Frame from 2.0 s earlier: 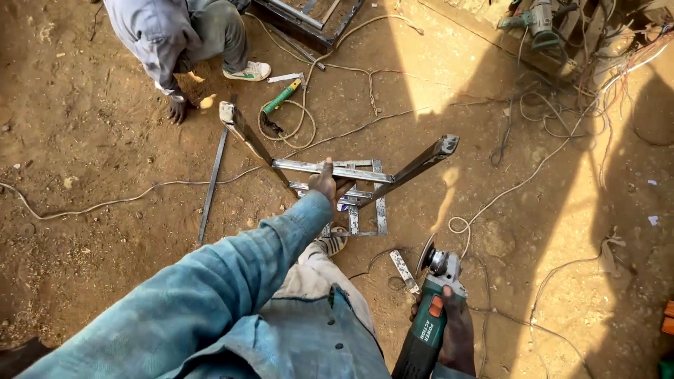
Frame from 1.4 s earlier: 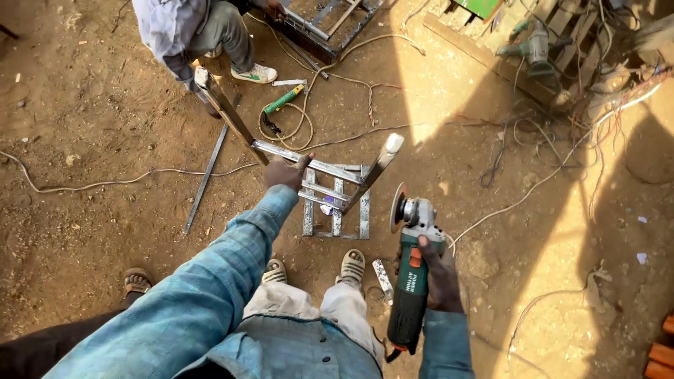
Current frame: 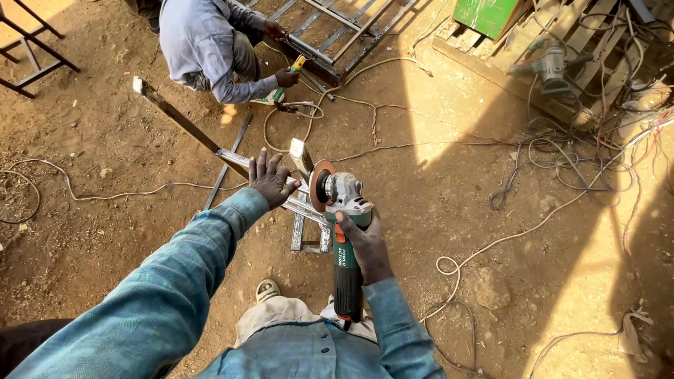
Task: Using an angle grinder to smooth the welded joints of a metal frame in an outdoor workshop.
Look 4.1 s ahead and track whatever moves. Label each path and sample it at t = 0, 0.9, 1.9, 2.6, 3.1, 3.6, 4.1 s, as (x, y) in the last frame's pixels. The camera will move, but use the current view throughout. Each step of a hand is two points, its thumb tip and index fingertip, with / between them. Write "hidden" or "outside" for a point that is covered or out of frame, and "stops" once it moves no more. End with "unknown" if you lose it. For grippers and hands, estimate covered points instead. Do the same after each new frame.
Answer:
green angle grinder: (347, 240) (340, 243) (337, 250) (339, 238) (335, 242) (337, 253) (339, 256)
right hand: (328, 209)/(346, 196) (328, 215)/(345, 202) (337, 216)/(340, 220) (330, 209)/(345, 197) (328, 214)/(340, 204) (342, 226)/(331, 233) (347, 228)/(330, 235)

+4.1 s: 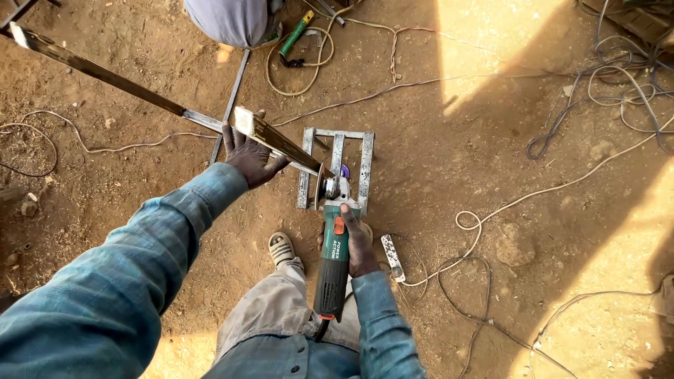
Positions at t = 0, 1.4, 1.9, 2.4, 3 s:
green angle grinder: (336, 240) (327, 243) (341, 234) (346, 224) (334, 240)
left hand: (290, 158)/(282, 132) (290, 158)/(278, 138) (283, 161)/(271, 141) stops
right hand: (345, 209)/(327, 214) (330, 213)/(328, 207) (350, 206)/(331, 215) (353, 196)/(338, 211) (354, 209)/(321, 226)

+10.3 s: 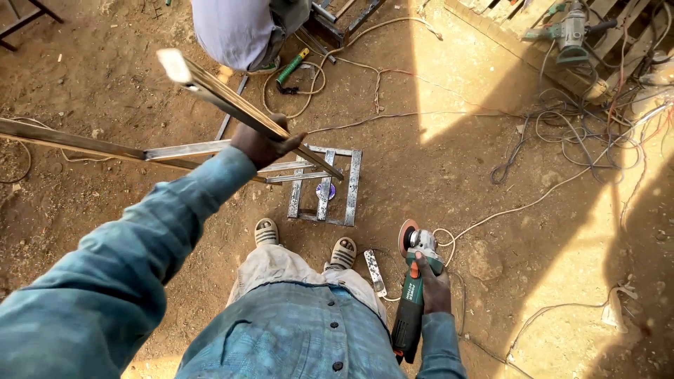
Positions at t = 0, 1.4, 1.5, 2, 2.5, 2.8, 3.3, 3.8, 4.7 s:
green angle grinder: (414, 286) (414, 270) (414, 271) (413, 274) (410, 257) (394, 236) (333, 217) (302, 226) (306, 214)
ladder-like welded metal frame: (221, 151) (281, 163) (282, 161) (279, 158) (278, 154) (273, 147) (256, 146) (225, 146) (286, 153)
left hand: (304, 135)/(279, 139) (303, 150)/(314, 132) (299, 152)/(310, 132) (279, 157)/(281, 139) (152, 124)/(165, 122) (153, 103)/(163, 92) (136, 112)/(153, 120) (142, 139)/(141, 146) (163, 176)/(157, 169)
right hand: (418, 256)/(420, 254) (419, 241)/(421, 238) (418, 241)/(421, 238) (417, 243)/(419, 240) (411, 229)/(419, 225) (385, 210)/(397, 205) (307, 196)/(333, 185) (275, 211)/(308, 191) (280, 210)/(279, 197)

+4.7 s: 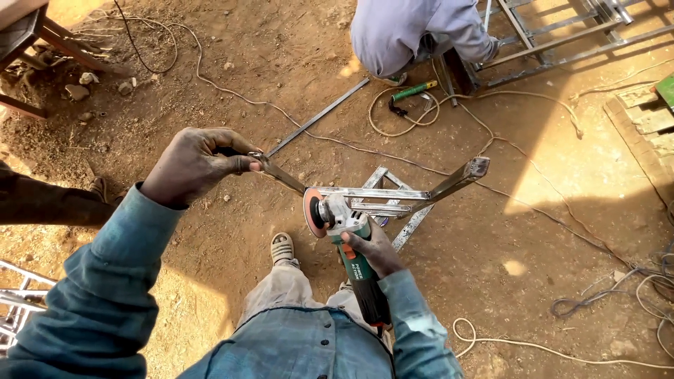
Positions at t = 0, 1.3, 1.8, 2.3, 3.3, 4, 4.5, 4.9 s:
green angle grinder: (354, 255) (347, 243) (343, 238) (341, 233) (400, 283) (417, 300) (428, 300) (430, 304)
ladder-like welded metal frame: (371, 197) (371, 191) (373, 191) (372, 192) (366, 190) (339, 193) (347, 177) (328, 166)
left hand: (259, 163)/(258, 154) (261, 156)/(260, 146) (261, 156)/(260, 146) (261, 154)/(260, 145) (297, 132)/(295, 165) (224, 88)/(228, 148) (211, 65)/(226, 130) (95, 68)/(112, 128)
right hand: (334, 239)/(340, 223) (331, 214)/(329, 215) (318, 216)/(322, 208) (320, 213)/(325, 199) (383, 258)/(400, 252) (411, 271)/(426, 259) (429, 274)/(439, 267) (432, 277)/(442, 270)

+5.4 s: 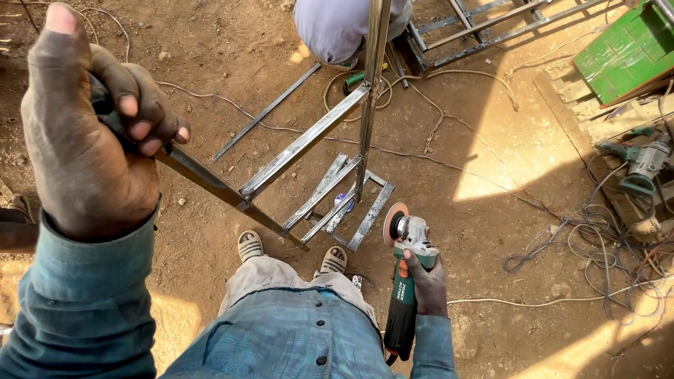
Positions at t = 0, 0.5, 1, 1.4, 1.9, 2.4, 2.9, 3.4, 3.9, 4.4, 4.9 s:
green angle grinder: (406, 278) (409, 280) (401, 265) (364, 217) (330, 215) (316, 225) (309, 232) (344, 189) (364, 166) (334, 209) (338, 210)
ladder-like welded metal frame: (307, 156) (314, 146) (337, 147) (355, 142) (337, 128) (326, 126) (325, 121) (322, 134) (318, 142) (321, 136) (319, 130)
left hand: (48, 19)/(117, 114) (81, 13)/(154, 107) outside/(236, 74) outside/(262, 51) outside/(233, 34) outside/(212, 30) outside/(199, 23) (238, 1)/(214, 57) (232, 23)/(204, 75) (228, 14)/(200, 66) outside/(208, 33)
right hand: (406, 253)/(413, 245) (412, 256)/(418, 248) (398, 242)/(408, 230) (362, 202)/(375, 182) (331, 204)/(344, 179) (309, 226)/(323, 195) (299, 239)/(312, 203) (344, 177)/(354, 158) (366, 141)/(372, 137) (326, 192)/(340, 170) (327, 194)/(340, 171)

